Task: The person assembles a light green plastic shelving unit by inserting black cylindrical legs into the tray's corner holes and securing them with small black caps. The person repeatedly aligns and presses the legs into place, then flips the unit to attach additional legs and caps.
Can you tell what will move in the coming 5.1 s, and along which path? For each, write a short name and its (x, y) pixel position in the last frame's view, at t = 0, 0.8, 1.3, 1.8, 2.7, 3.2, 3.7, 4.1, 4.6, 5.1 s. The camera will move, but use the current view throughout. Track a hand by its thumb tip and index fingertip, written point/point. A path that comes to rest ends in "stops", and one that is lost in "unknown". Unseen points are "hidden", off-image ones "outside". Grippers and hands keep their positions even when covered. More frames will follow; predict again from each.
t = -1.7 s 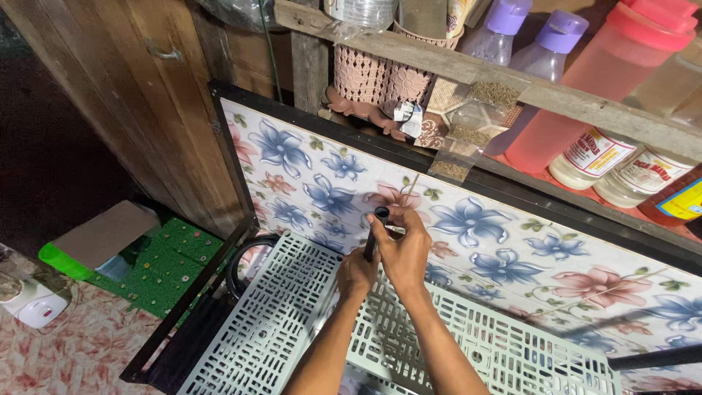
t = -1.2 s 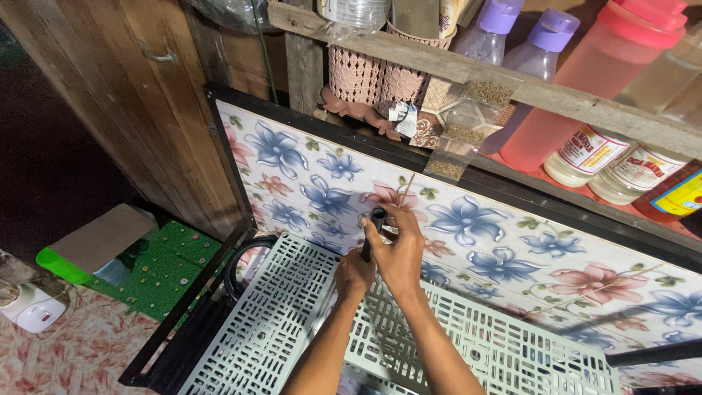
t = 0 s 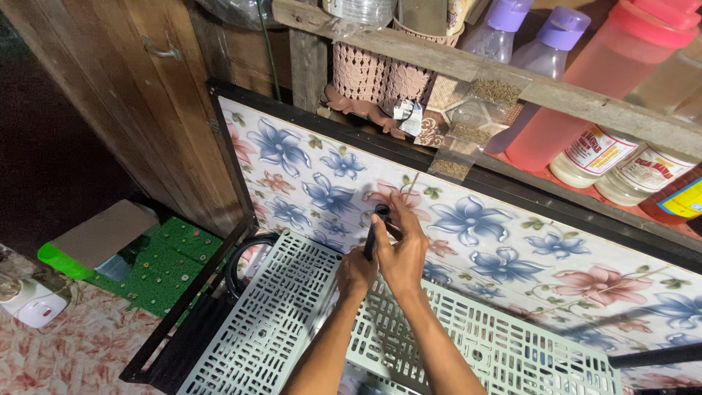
right hand: (374, 218)/(392, 194) (373, 217)/(390, 197) (370, 216)/(385, 205) (365, 217)/(381, 201) (364, 218)/(381, 203) (374, 216)/(389, 196) (367, 218)/(383, 204) stops

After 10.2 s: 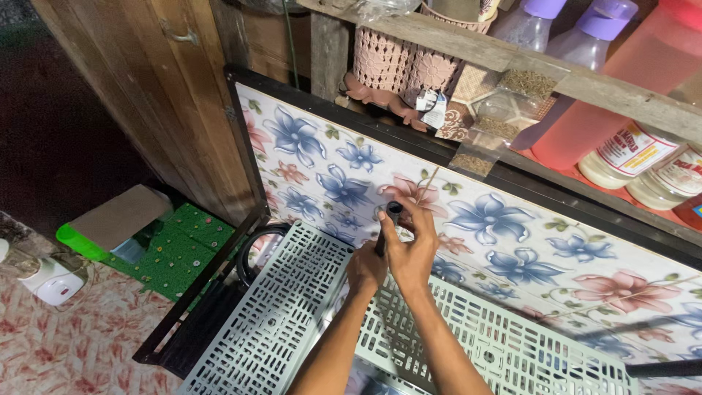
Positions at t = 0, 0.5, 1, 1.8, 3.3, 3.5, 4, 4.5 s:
black cylindrical leg: (383, 236) (383, 237) (385, 235) (385, 234) (383, 238) (384, 235) (346, 244) (247, 298)
left hand: (388, 247)/(380, 249) (390, 247)/(382, 250) (391, 245)/(382, 248) (391, 246)/(383, 251) (390, 245)/(382, 251) (392, 245)/(383, 248) (332, 278)/(320, 261) (236, 340)/(220, 329)
right hand: (382, 216)/(397, 196) (384, 217)/(401, 199) (391, 218)/(413, 190) (391, 218)/(423, 189) (383, 219)/(401, 205) (387, 216)/(405, 203) (359, 217)/(368, 202) (267, 273)/(264, 252)

